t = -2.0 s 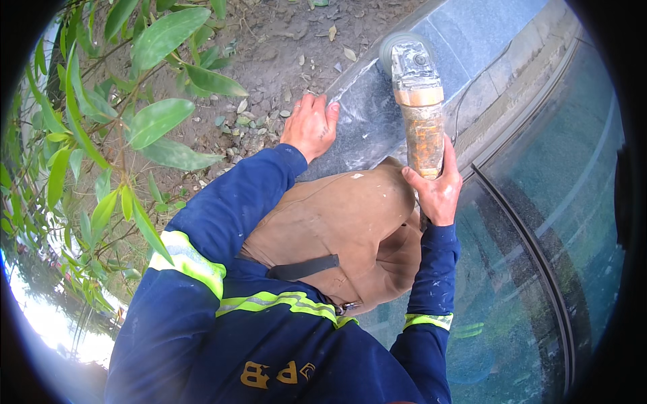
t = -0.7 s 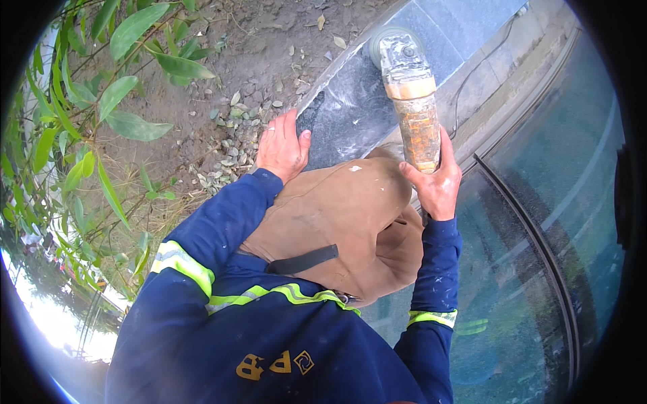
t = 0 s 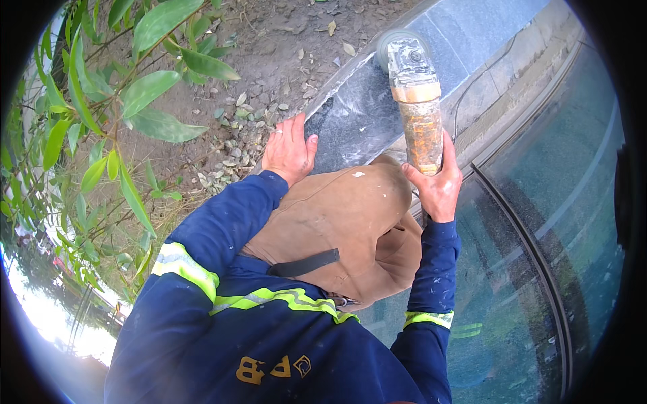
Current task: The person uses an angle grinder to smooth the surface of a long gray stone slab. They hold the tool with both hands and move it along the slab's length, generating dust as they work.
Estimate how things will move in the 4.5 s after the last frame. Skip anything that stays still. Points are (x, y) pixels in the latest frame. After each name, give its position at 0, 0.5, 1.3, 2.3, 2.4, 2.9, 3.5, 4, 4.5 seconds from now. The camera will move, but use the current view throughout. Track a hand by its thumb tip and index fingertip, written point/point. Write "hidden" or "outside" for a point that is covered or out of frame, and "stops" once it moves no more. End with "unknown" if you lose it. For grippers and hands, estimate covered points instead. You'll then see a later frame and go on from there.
dusty orange angle grinder: (418, 102) (423, 115) (410, 111) (417, 103) (419, 100) (426, 100) (420, 111) (412, 116) (404, 114)
right hand: (408, 164)/(441, 128) (409, 175)/(441, 141) (400, 173)/(433, 137) (405, 168)/(437, 132) (406, 165)/(438, 130) (409, 165)/(441, 131) (408, 174)/(439, 139) (404, 180)/(434, 143) (400, 177)/(430, 137)

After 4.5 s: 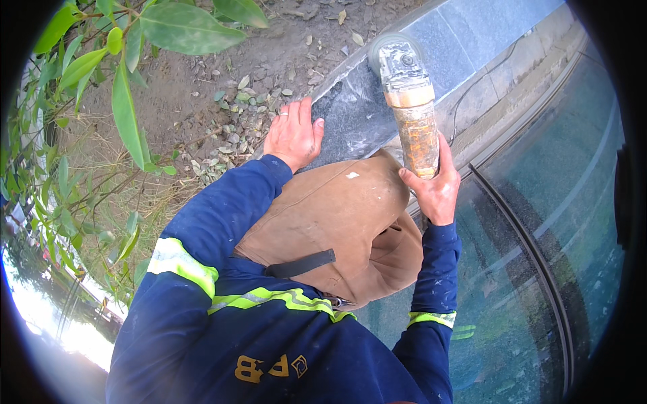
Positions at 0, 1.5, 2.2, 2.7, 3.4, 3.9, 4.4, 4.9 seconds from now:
dusty orange angle grinder: (411, 105) (412, 99) (415, 115) (410, 111) (427, 103) (424, 101) (439, 117) (430, 115)
right hand: (406, 169)/(437, 130) (406, 164)/(437, 126) (400, 174)/(435, 141) (398, 172)/(433, 138) (402, 167)/(437, 136) (399, 165)/(434, 135) (410, 176)/(441, 148) (402, 176)/(438, 147)

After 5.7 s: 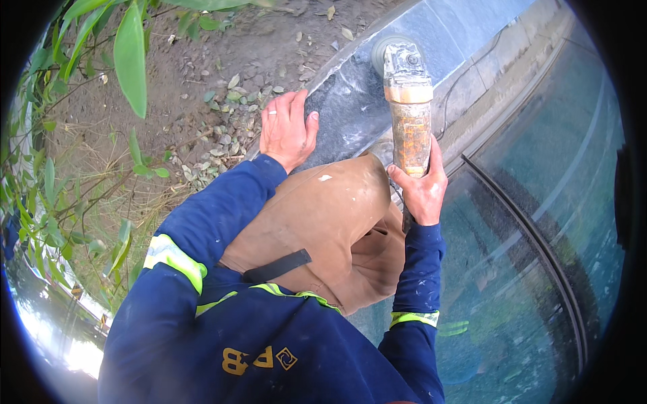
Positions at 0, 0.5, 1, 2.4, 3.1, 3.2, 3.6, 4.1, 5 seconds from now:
dusty orange angle grinder: (409, 103) (453, 150) (451, 152) (420, 108) (421, 106) (420, 105) (417, 103) (420, 100) (418, 112)
left hand: (315, 116)/(308, 92) (461, 186)/(458, 157) (448, 184)/(441, 157) (313, 100)/(307, 103) stops
right hand: (394, 166)/(426, 133) (417, 197)/(458, 175) (426, 176)/(453, 155) (399, 140)/(431, 114) (401, 139)/(435, 111) (401, 138)/(434, 112) (399, 135)/(434, 107) (398, 133)/(434, 107) (399, 145)/(432, 115)

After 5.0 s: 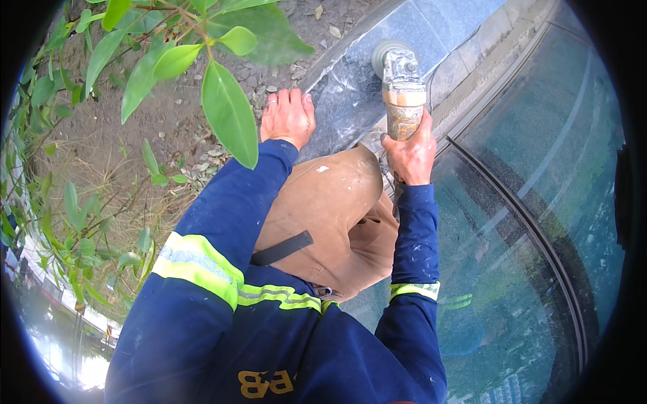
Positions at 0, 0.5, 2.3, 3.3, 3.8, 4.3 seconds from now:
dusty orange angle grinder: (404, 104) (399, 103) (382, 105) (380, 96) (387, 99) (389, 100)
right hand: (387, 135)/(417, 106) (381, 135)/(412, 106) (372, 136)/(400, 102) (372, 130)/(399, 93) (374, 132)/(401, 98) (378, 134)/(404, 100)

